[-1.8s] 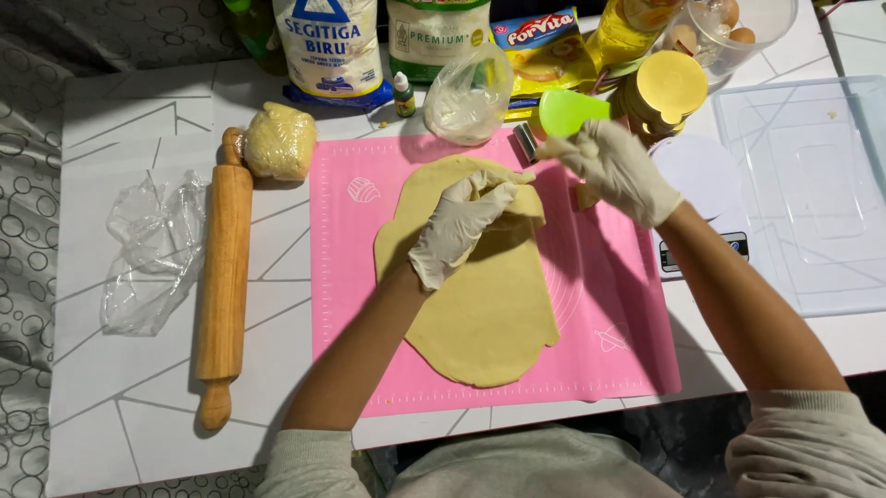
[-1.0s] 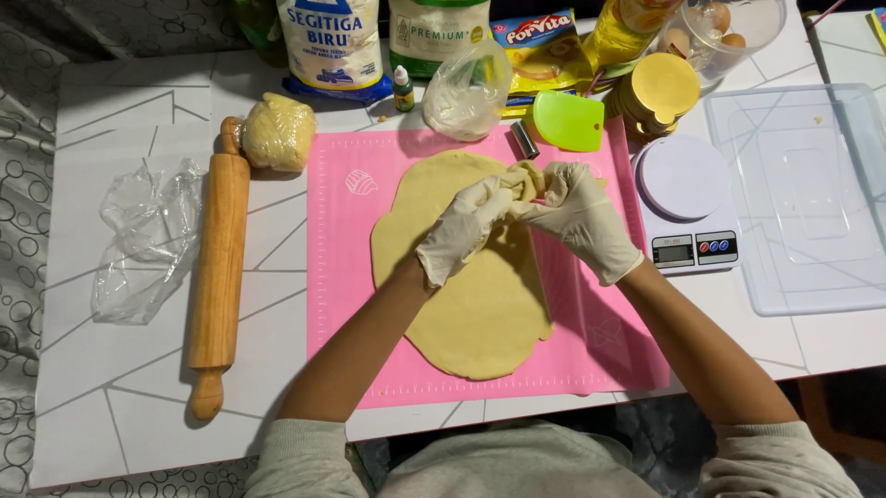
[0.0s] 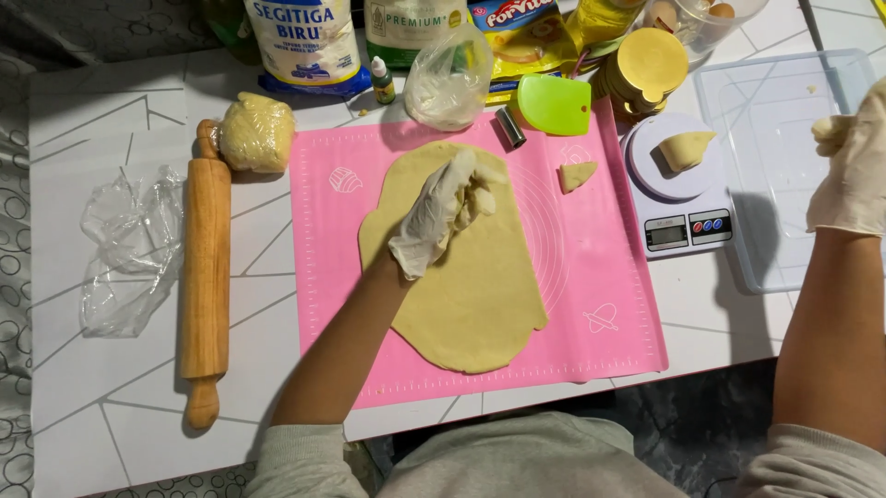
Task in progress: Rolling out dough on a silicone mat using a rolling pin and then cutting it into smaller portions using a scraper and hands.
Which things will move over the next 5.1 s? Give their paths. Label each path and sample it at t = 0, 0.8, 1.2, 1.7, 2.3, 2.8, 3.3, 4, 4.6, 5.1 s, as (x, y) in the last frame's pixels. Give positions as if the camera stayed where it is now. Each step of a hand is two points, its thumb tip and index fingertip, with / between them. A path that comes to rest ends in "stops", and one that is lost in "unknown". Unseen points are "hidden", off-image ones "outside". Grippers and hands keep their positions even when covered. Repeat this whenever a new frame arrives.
green plastic dough scraper: (554, 105) (554, 105) (554, 105) (554, 105) (554, 105) (548, 103) (561, 206) (579, 124) (549, 216) (544, 173)
flat strip of dough: (684, 149) (684, 149) (680, 153) (685, 165) (541, 234) (534, 236) (527, 238) (520, 230) (510, 229) (507, 230)
bunch of dough trimmings: (478, 198) (478, 197) (477, 199) (486, 201) (505, 268) (485, 262) (487, 259) hidden hidden hidden
left hand: (472, 171)/(488, 187) (473, 148)/(506, 173) (475, 154)/(502, 180) (495, 165)/(507, 180) (560, 227)/(522, 265) (520, 234)/(505, 253) (519, 242)/(511, 239) (509, 239)/(501, 240) (510, 233)/(494, 236) (504, 231)/(493, 236)
right hand: (874, 97)/(847, 113) (750, 135)/(759, 125) (704, 142)/(720, 155) (676, 159)/(684, 185) (587, 154)/(612, 180) (527, 130)/(567, 72) (565, 206)/(575, 176) (572, 138)/(566, 94) (549, 223)/(552, 179) (556, 175)/(560, 135)

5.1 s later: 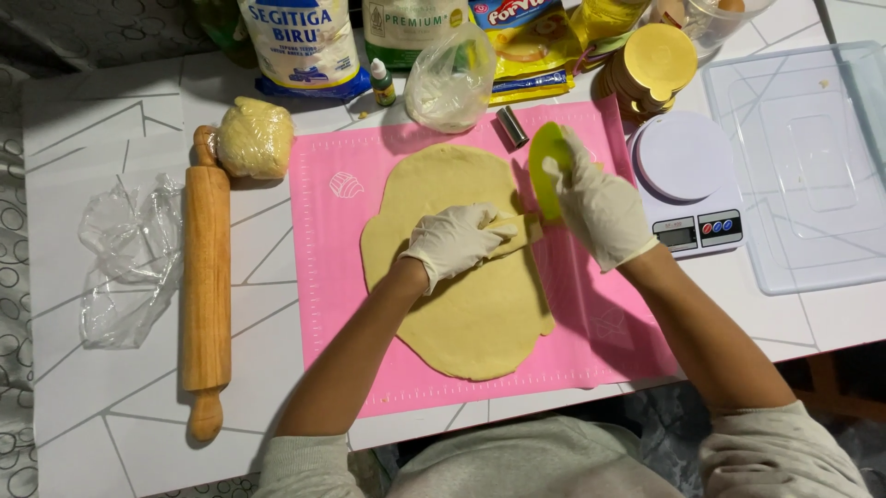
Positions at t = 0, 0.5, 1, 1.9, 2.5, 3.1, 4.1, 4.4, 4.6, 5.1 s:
green plastic dough scraper: (550, 173) (558, 84) (558, 103) stops
flat strip of dough: (512, 232) (513, 203) (532, 190) (691, 151) (691, 151) (683, 156) (554, 215) (511, 218) (504, 203) (528, 235)
bunch of dough trimmings: hidden (489, 205) (494, 207) (477, 203) (479, 206) (480, 206) (516, 229) (488, 231) (482, 218) (496, 248)
small triangular dough scrap: (560, 218) (560, 218) (560, 218) (560, 218) (560, 218) (560, 218) (555, 218) (553, 218) (555, 221) (594, 149)
left hand: (510, 235)/(498, 239) (525, 196)/(494, 218) (518, 198)/(526, 182) (483, 198)/(463, 215) (487, 199)/(468, 212) (488, 200)/(470, 214) (537, 212)/(542, 199) (514, 210)/(517, 210) (506, 195)/(507, 196) (515, 225)/(521, 213)
right hand: (562, 175)/(566, 134) (580, 58)/(592, 65) (566, 204)/(580, 199) (799, 107)/(762, 128) outside/(798, 126) (724, 116)/(753, 172) (565, 186)/(584, 199) (557, 220)/(570, 219) (564, 225)/(568, 225) (602, 137)/(612, 130)

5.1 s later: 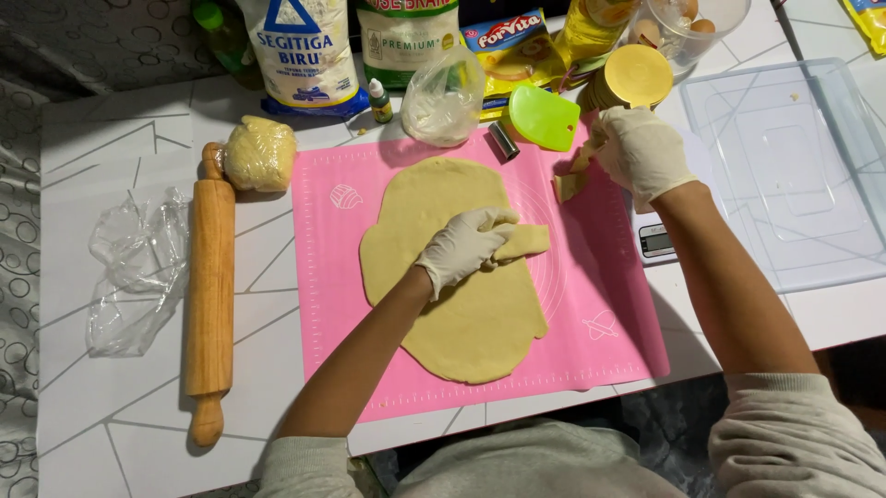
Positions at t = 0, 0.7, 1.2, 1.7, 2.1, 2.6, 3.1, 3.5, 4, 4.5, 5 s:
green plastic dough scraper: (544, 118) (561, 170) (553, 224) (519, 224) (535, 209) (539, 199) (546, 226) (545, 110) (542, 117) stops
flat strip of dough: (522, 242) (521, 245) (518, 242) (512, 242) (515, 242) (498, 227) (478, 203) (486, 202) (497, 202) (663, 156) (659, 171)
bunch of dough trimmings: (491, 255) hidden hidden hidden hidden hidden (466, 208) (472, 209) (477, 213) (491, 228) (487, 239)
left hand: (509, 232)/(515, 220) (517, 241)/(514, 231) (522, 240)/(515, 232) (516, 242)/(508, 232) (517, 238)/(513, 233) (493, 222)/(486, 220) (489, 201)/(486, 191) (486, 192)/(487, 187) (477, 177)/(485, 185) (499, 199)/(501, 222) (491, 209)/(489, 248)
right hand: (588, 148)/(598, 142) (560, 160)/(587, 153) (555, 239)/(569, 212) (531, 236)/(526, 189) (547, 205)/(554, 159) (572, 204)/(544, 151) (557, 221)/(550, 175) (546, 102)/(557, 79) (510, 152)/(528, 194) (655, 155)/(641, 176) (698, 147)/(696, 165)

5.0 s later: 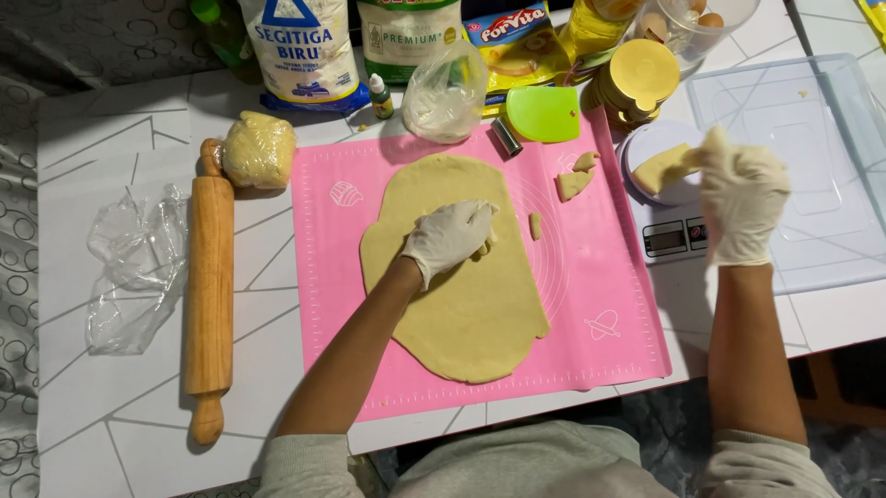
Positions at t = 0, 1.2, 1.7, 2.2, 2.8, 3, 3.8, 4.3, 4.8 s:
thin sliver of dough: (536, 225) (536, 225) (589, 203) (593, 201) (667, 130) (656, 129) stops
left hand: (491, 206)/(490, 245) (492, 205)/(492, 243) (500, 210)/(494, 240) (500, 212)/(494, 240) (500, 213)/(474, 234) stops
right hand: (704, 143)/(702, 161) (653, 126)/(665, 148) (588, 202)/(616, 204) (592, 204)/(607, 206) (666, 136)/(669, 131) (693, 116)/(692, 119) (737, 92)/(720, 109) (735, 96)/(734, 124) (721, 89)/(711, 114)

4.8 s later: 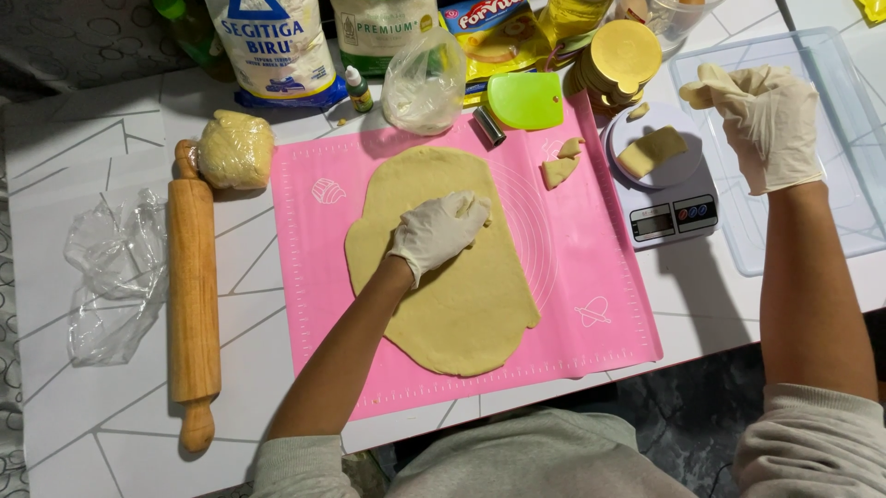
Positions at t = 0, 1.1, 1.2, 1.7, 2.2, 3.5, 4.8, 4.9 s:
bunch of dough trimmings: (471, 216) (471, 215) (470, 215) (473, 215) (475, 221) (392, 169) (384, 138) (386, 136)
left hand: (483, 204)/(460, 229) (483, 205)/(463, 230) (482, 205)/(462, 230) (481, 205)/(462, 231) (482, 207)/(461, 231) (370, 113)/(405, 150) (368, 92)/(383, 74) (371, 90)/(386, 75)
right hand: (701, 70)/(691, 96) (623, 105)/(651, 125) (632, 108)/(662, 132) (631, 159)/(671, 164) (639, 153)/(663, 161) outside/(444, 23) (494, 89)/(490, 12) (499, 99)/(482, 12)

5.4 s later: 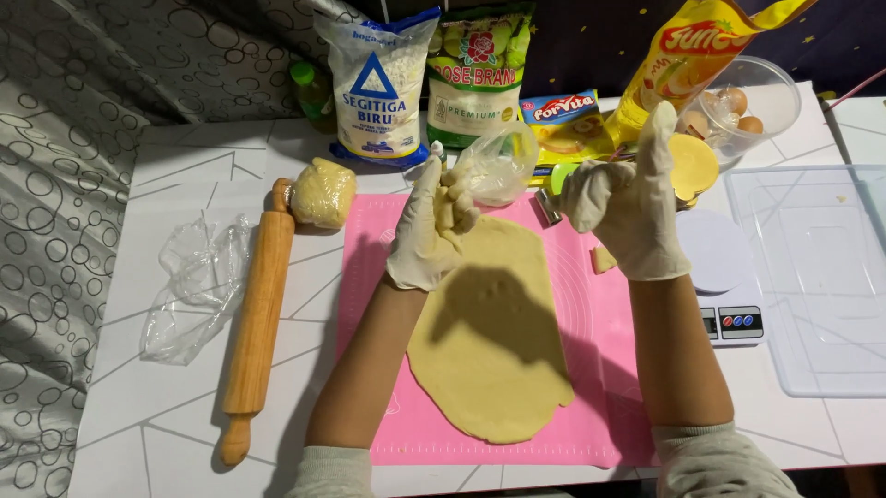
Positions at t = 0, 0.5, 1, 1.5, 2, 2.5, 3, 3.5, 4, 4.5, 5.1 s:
flat strip of dough: hidden (487, 192) (520, 204) (531, 193) (516, 183) hidden hidden hidden hidden hidden hidden
bunch of dough trimmings: (447, 212) (461, 235) (440, 214) (442, 216) (463, 249) (459, 249) (466, 249) (472, 249) (469, 252) (470, 249) (475, 247)
left hand: (432, 165)/(453, 172) (467, 176)/(485, 177) (460, 184)/(463, 183) (457, 187)/(463, 190) (454, 205)/(472, 225) (443, 224)/(470, 213) (449, 221)/(477, 211) (465, 223)/(481, 213) (468, 223)/(486, 218) (469, 223)/(480, 225) (470, 223)/(483, 213)
right hand: (660, 134)/(594, 219) (495, 181)/(503, 178) (526, 158)/(497, 183) (534, 169)/(502, 172) (526, 179)/(511, 182) (481, 169)/(501, 160) (461, 162)/(483, 156) (474, 187)/(492, 178) (502, 196)/(513, 186) (491, 155)/(496, 161) (497, 156)/(508, 161)

